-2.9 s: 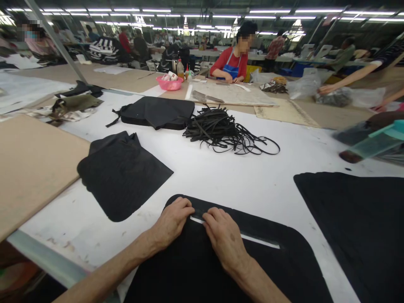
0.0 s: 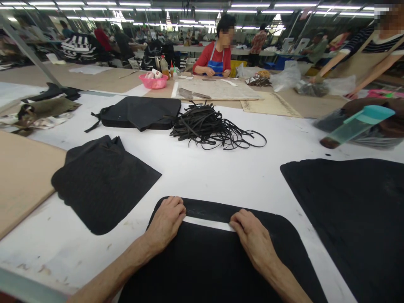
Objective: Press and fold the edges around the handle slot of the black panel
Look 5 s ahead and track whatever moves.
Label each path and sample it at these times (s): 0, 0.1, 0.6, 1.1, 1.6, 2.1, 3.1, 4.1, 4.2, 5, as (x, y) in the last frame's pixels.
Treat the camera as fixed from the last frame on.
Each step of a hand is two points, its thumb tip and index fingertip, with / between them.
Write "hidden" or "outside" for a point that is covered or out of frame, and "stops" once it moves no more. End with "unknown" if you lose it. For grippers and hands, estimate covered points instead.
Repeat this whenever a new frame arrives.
black panel with handle slot: (208, 261) (207, 260) (207, 260) (208, 260) (208, 258) (209, 259) (218, 263) (221, 267) stops
left hand: (184, 212)/(184, 218) (183, 212)/(184, 218) (182, 210)/(184, 216) (185, 215)/(188, 218) (186, 211)/(187, 217) (184, 209)/(186, 214) (190, 226)/(194, 226) (195, 233)/(214, 219) (187, 228)/(201, 215) (211, 235)/(226, 222)
right hand: (232, 221)/(232, 229) (233, 220)/(232, 229) (233, 220)/(233, 228) (233, 220)/(233, 227) (234, 220)/(233, 226) (235, 218)/(234, 225) (238, 219)/(235, 224) (238, 218)/(236, 224) (239, 219)/(236, 224) (247, 226)/(241, 217)

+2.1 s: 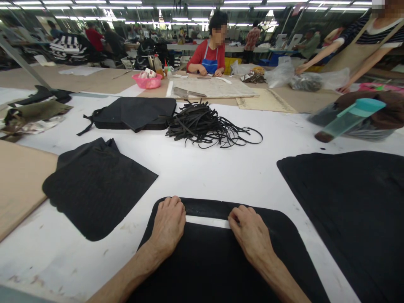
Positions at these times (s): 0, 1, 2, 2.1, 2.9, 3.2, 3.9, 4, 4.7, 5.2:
black panel with handle slot: (208, 259) (217, 262) (220, 266) (219, 266) (222, 266) (226, 267) stops
left hand: (182, 209)/(184, 215) (189, 227)/(193, 226) (194, 233)/(212, 218) (185, 229)/(199, 215) (210, 235)/(224, 221) (213, 235)/(225, 222) (215, 237)/(229, 223) (218, 237)/(232, 223) (216, 234)/(226, 220) (223, 237)/(234, 221)
right hand: (233, 216)/(233, 224) (237, 217)/(233, 222) (237, 216)/(235, 222) (237, 217)/(234, 222) (245, 224)/(239, 216) (256, 227)/(252, 225) (259, 223)/(260, 228) (260, 224)/(260, 228) (260, 224)/(258, 227) (260, 222)/(258, 226)

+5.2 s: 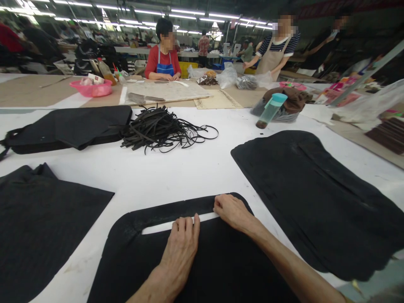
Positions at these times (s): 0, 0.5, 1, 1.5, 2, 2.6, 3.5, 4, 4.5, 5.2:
black panel with handle slot: (193, 258) (193, 256) (195, 253) (193, 255) (192, 255) (192, 256) (192, 256) (193, 257) (180, 269) (170, 267)
left hand: (187, 233)/(197, 215) (192, 230)/(200, 214) (195, 229)/(205, 212) (184, 230)/(190, 218) (204, 213)/(202, 217) (206, 210)/(202, 213) (206, 210)/(202, 214) (202, 213)/(201, 210) (171, 222)/(180, 220) (136, 264)/(145, 245)
right hand: (218, 207)/(217, 211) (219, 207)/(217, 210) (222, 207)/(219, 209) (220, 209)/(217, 211) (218, 209)/(218, 210) (223, 202)/(224, 204) (228, 204)/(229, 204) (221, 210)/(225, 209) (225, 207)/(222, 210) (150, 228)/(147, 231)

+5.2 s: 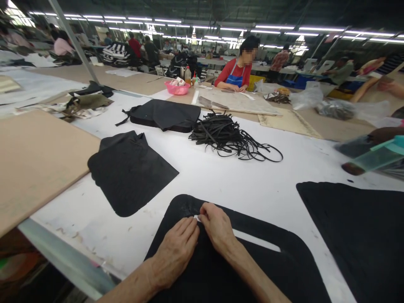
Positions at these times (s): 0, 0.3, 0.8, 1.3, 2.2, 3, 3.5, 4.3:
black panel with handle slot: (221, 263) (221, 261) (221, 263) (224, 267) (228, 268) (275, 243) (389, 271) outside
left hand: (194, 239)/(202, 229) (195, 239)/(200, 227) (195, 242)/(200, 230) (191, 239)/(199, 230) (203, 256)/(207, 220) unknown
right hand: (204, 216)/(202, 217) (202, 214)/(202, 215) (199, 214)/(202, 213) (208, 204)/(211, 205) (228, 263)/(230, 230) (280, 262)/(282, 249) outside outside

